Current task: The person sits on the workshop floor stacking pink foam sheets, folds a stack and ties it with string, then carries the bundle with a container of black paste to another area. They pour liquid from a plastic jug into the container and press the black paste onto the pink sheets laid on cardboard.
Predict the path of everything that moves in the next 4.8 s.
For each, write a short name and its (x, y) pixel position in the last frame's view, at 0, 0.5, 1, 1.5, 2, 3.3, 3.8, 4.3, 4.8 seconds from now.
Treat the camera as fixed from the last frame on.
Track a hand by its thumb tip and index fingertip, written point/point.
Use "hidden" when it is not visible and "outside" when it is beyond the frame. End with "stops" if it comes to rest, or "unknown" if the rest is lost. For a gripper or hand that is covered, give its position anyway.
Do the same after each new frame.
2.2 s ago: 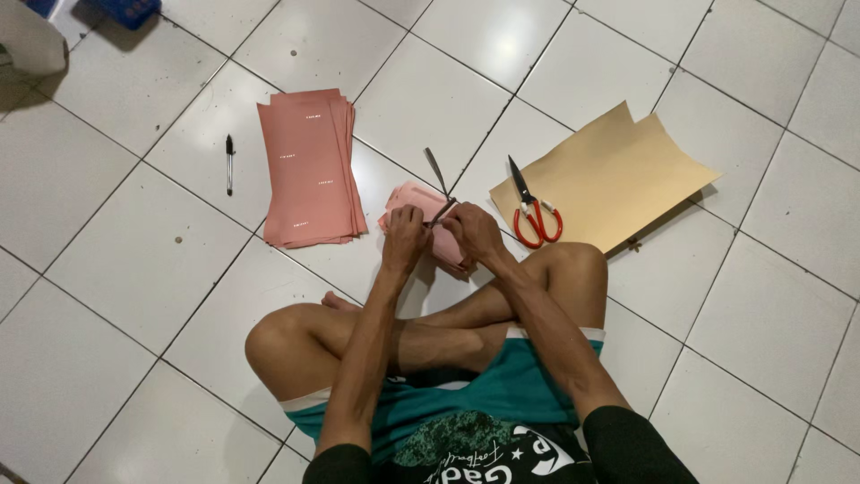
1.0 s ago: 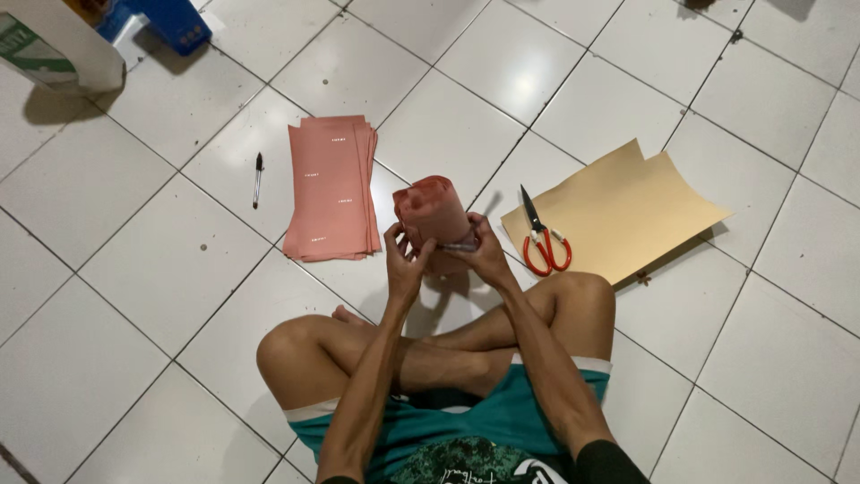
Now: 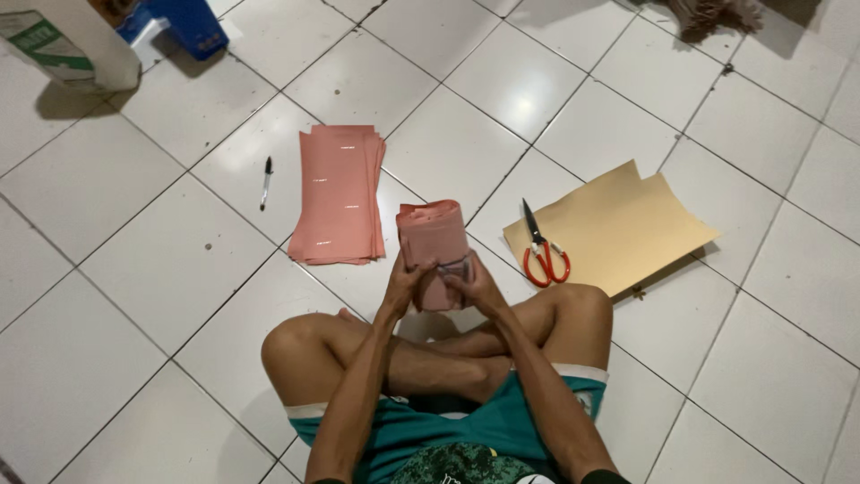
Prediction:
tied roll of pink foam sheets: (434, 254) (428, 270) (405, 266) (412, 272) (442, 262) (456, 242) (327, 269) (222, 465) outside
red-handled scissors: (539, 246) (539, 246) (508, 246) (506, 234) (477, 259) (478, 223) (331, 243) (203, 452) outside
stack of flat pink foam sheets: (339, 195) (339, 195) (339, 195) (339, 195) (339, 195) (373, 211) (362, 190) stops
left hand: (433, 261)/(423, 239) (428, 256)/(414, 255) (403, 251)/(386, 251) (412, 253)/(388, 263) (441, 250)/(430, 242) (399, 242)/(367, 246) (323, 277)/(315, 265) (222, 462)/(226, 451) outside
right hand: (443, 273)/(450, 246) (447, 252)/(438, 255) (496, 254)/(510, 232) (489, 239)/(492, 239) (472, 233)/(453, 236) (470, 219)/(459, 210) (327, 232)/(317, 216) (241, 431)/(222, 406) outside

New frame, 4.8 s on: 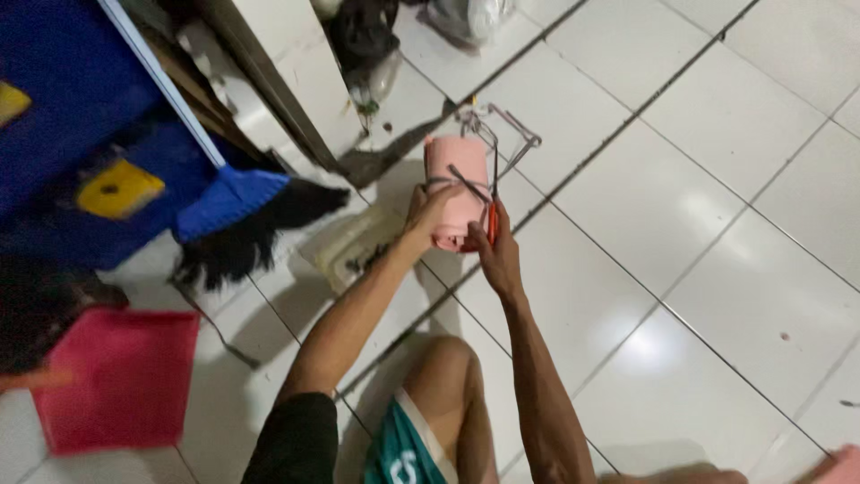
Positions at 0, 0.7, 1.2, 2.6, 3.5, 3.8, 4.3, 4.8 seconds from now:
tied roll of pink foam sheets: (457, 191) (420, 87) (422, 89) hidden hidden hidden hidden hidden
red-handled scissors: (493, 215) (487, 244) (487, 272) outside outside outside outside outside
stack of flat pink foam sheets: (836, 469) (836, 469) (836, 469) (723, 453) outside outside outside outside
plastic container of black paste: (356, 247) (356, 247) (365, 256) (733, 444) outside outside outside hidden
left hand: (462, 194)/(446, 189) (432, 121)/(438, 101) (388, 234)/(385, 226) (672, 324)/(653, 322) (765, 437)/(739, 426) outside outside outside
right hand: (474, 225)/(498, 202) (469, 272)/(487, 237) (483, 285)/(494, 258) (714, 472)/outside outside outside outside outside

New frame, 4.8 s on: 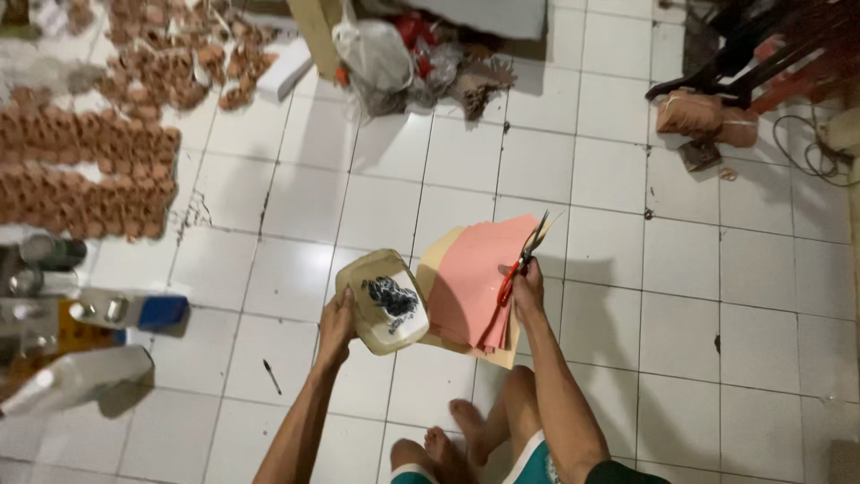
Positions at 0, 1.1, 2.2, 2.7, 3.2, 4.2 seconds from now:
red-handled scissors: (521, 263) outside outside outside outside outside
stack of flat pink foam sheets: (477, 282) (604, 37) outside outside outside outside
tan cardboard sheet: (472, 292) outside outside outside outside outside
plastic container of black paste: (383, 301) (566, 0) outside outside outside outside
left hand: (348, 290)/(356, 289) outside outside outside outside outside
right hand: (512, 267)/(515, 258) (630, 22)/(639, 13) outside outside outside outside

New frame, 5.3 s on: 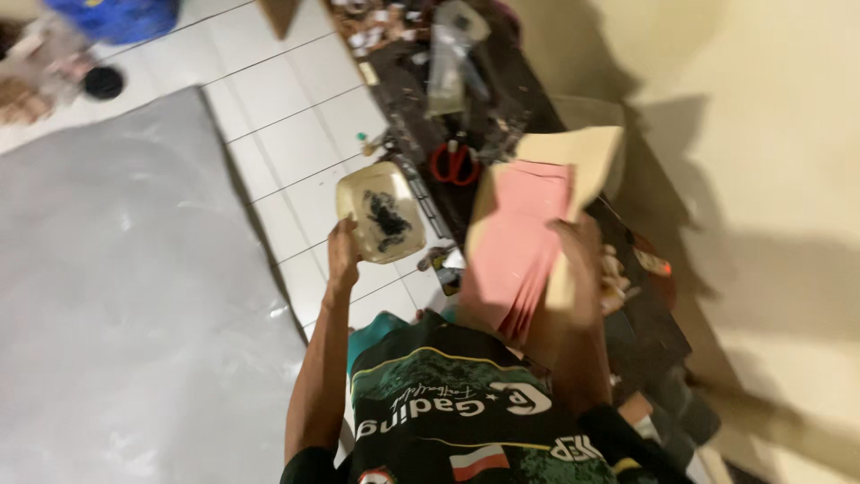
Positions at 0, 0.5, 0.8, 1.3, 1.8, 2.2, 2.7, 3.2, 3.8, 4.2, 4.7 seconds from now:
stack of flat pink foam sheets: (519, 249) (421, 180) (310, 119) (219, 71) outside outside outside outside outside outside outside
tan cardboard sheet: (540, 243) (438, 145) (320, 96) (226, 50) outside outside outside outside outside outside outside
plastic container of black paste: (382, 212) (322, 214) (257, 199) (167, 115) outside outside outside outside outside outside outside
left hand: (344, 223)/(359, 219) (286, 229)/(302, 231) (223, 219)/(240, 218) (123, 124)/(147, 129) outside outside outside outside outside outside outside
right hand: (547, 224)/(561, 228) (451, 169)/(468, 165) (328, 117)/(338, 110) (235, 65)/(243, 60) outside outside outside outside outside outside outside

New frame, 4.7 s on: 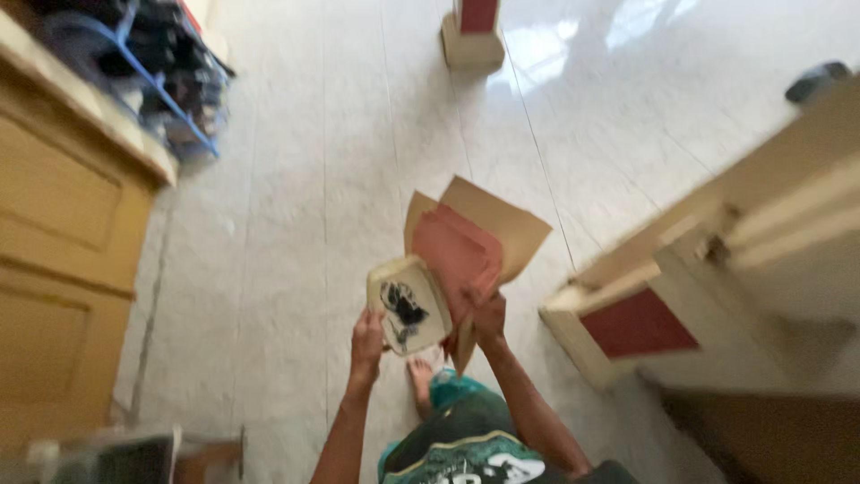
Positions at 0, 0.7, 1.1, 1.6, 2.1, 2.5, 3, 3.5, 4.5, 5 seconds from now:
stack of flat pink foam sheets: (457, 266) (488, 117) (547, 71) (615, 24) (676, 4) outside outside outside outside outside
tan cardboard sheet: (473, 258) (504, 115) (561, 71) (628, 24) (690, 4) outside outside outside outside outside
plastic container of black paste: (410, 305) (439, 128) (498, 73) (565, 28) outside outside outside outside outside outside
left hand: (376, 304)/(386, 301) (417, 114)/(424, 125) (479, 58)/(482, 73) (548, 13)/(550, 28) outside outside outside outside outside outside
right hand: (468, 288)/(467, 284) (491, 133)/(491, 137) (545, 83)/(543, 91) (614, 34)/(614, 40) (677, 11)/(676, 17) outside outside outside outside outside

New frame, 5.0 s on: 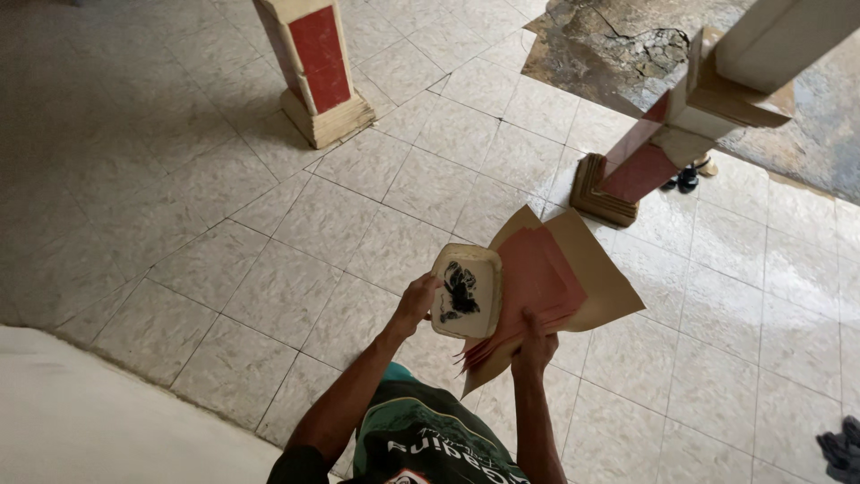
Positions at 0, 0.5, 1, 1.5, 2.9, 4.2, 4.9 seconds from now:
stack of flat pink foam sheets: (531, 293) (413, 225) (291, 139) (203, 49) outside (197, 41) (222, 79)
tan cardboard sheet: (550, 289) (422, 220) (295, 127) (203, 33) outside (185, 27) (206, 58)
plastic container of black paste: (466, 290) (353, 237) (246, 173) (170, 84) outside outside (236, 37)
left hand: (436, 277)/(444, 278) (324, 229)/(336, 233) (213, 170)/(230, 168) (139, 81)/(157, 88) outside outside (234, 23)/(237, 33)
right hand: (530, 310)/(539, 302) (411, 240)/(423, 236) (292, 149)/(301, 149) (205, 50)/(217, 56) outside (181, 44)/(179, 57) (197, 69)/(213, 69)

